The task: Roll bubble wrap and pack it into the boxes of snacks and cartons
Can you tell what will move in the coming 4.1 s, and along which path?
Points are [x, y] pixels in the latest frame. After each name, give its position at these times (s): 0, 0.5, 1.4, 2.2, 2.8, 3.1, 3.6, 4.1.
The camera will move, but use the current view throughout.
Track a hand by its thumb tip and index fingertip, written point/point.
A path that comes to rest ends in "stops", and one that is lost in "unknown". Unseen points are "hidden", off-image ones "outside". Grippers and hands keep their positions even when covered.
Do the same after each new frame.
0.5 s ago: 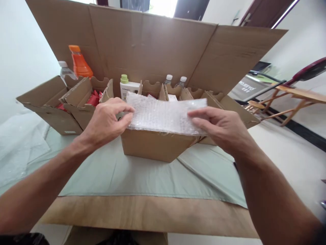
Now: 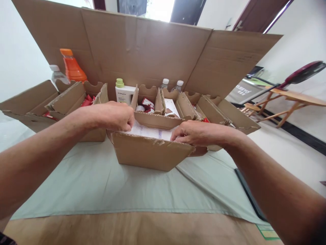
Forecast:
flat bubble wrap sheet: [152, 132] [154, 133] [87, 154] [95, 148] [110, 127] [120, 106] [121, 97] [121, 97]
cardboard box of purple cartons: [152, 144] [152, 144] [77, 173] [86, 155] [102, 136] [115, 117] [112, 105] [112, 105]
left hand: [123, 124]/[121, 124] [113, 111]/[112, 104] [54, 202]/[29, 170] [112, 208]/[70, 182] [118, 188]/[104, 164] [128, 152]/[120, 129] [107, 173]/[109, 156] [68, 180]/[68, 167]
right hand: [178, 143]/[178, 149] [212, 136]/[205, 131] [129, 176]/[139, 140] [127, 128]/[131, 113] [130, 140]/[128, 134] [133, 142]/[134, 137] [127, 144]/[124, 142] [85, 116]/[81, 118]

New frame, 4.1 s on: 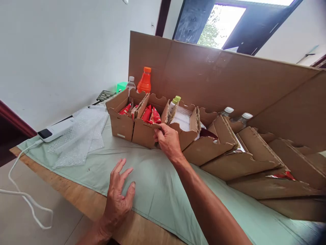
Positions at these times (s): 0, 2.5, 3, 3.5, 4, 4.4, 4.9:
cardboard box of red snack bags: [150, 124] [203, 171] stops
bubble wrap strip: hidden [111, 190] [145, 215] [172, 234] [178, 225] [181, 225] [176, 244]
left hand: [130, 181]/[134, 170] [136, 201]/[136, 205] [140, 198]/[146, 191] [140, 197]/[140, 198] [155, 212]/[163, 206] [153, 209]/[162, 204] [142, 197]/[141, 196]
right hand: [155, 129]/[150, 129] outside/[191, 217] [196, 229]/[193, 212] [211, 232]/[209, 234] [197, 235]/[187, 218] outside/[226, 238] outside

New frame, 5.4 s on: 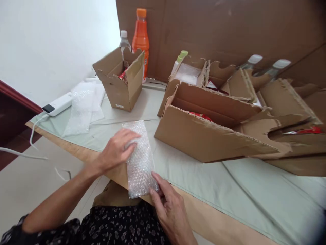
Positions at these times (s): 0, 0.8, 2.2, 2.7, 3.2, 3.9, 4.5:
bubble wrap strip: [140, 159] [137, 156] [139, 159] [142, 158] [143, 158] [141, 163] [138, 168]
left hand: [136, 141]/[143, 137] [125, 175]/[132, 173] [132, 173]/[133, 155] [135, 171]/[140, 156] [139, 182]/[142, 173] [131, 179]/[132, 184] [131, 174]/[134, 165]
right hand: [153, 188]/[149, 172] [160, 189]/[162, 170] [152, 173]/[150, 157] [159, 169]/[154, 154] [159, 175]/[153, 164] [150, 174]/[142, 171] [150, 176]/[142, 173]

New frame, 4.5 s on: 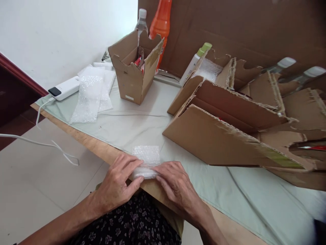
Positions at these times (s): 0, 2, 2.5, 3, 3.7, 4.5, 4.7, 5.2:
cardboard box of red snack bags: [223, 133] [223, 133] [223, 133] [243, 189] [189, 152] [147, 121] [147, 116] [162, 90]
bubble wrap strip: [146, 163] hidden [244, 138] [282, 193] [215, 148] [163, 96] [159, 92] [172, 71]
right hand: [157, 172]/[149, 169] [237, 136]/[234, 141] outside [254, 217]/[251, 203] [217, 176]/[211, 165] [178, 111]/[183, 90] [174, 111]/[178, 93] [167, 125]/[173, 113]

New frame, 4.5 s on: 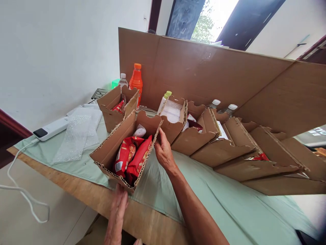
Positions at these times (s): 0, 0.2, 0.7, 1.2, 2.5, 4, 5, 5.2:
cardboard box of red snack bags: [128, 152] [128, 148] [141, 125] [146, 114] stops
bubble wrap strip: [140, 131] [137, 128] [146, 111] [147, 104] stops
cardboard box of red and pink snack bags: [117, 108] [117, 108] [117, 108] [117, 108] [147, 188] [182, 159] stops
long bubble wrap strip: [73, 138] [73, 138] [73, 138] [73, 138] [73, 138] [95, 154] [122, 181] [147, 222]
left hand: [138, 211]/[120, 179] [138, 211]/[125, 181] [146, 164]/[140, 143] [134, 170]/[134, 151] [105, 197]/[107, 178] [113, 177]/[116, 180] [116, 230]/[120, 231] [123, 224]/[137, 217]
right hand: [154, 141]/[155, 125] [151, 141]/[152, 127] [149, 153]/[153, 141] [150, 152]/[150, 142] [195, 213]/[187, 180] [163, 207]/[163, 190] [149, 200]/[151, 198] [178, 232]/[176, 206]

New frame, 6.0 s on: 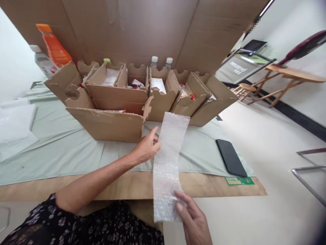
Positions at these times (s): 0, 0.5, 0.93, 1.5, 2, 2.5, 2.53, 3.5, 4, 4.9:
long bubble wrap strip: [169, 165] [166, 170] [159, 162] [160, 157] [156, 158] [152, 162] [152, 162] [153, 163] [139, 180] [132, 126]
right hand: [179, 206]/[174, 198] [176, 202]/[169, 196] [176, 218]/[173, 200] [163, 197]/[155, 188] [164, 193]/[161, 185] [164, 184]/[162, 175] [165, 184]/[164, 174] [159, 179]/[157, 170] [162, 187]/[163, 170] unknown

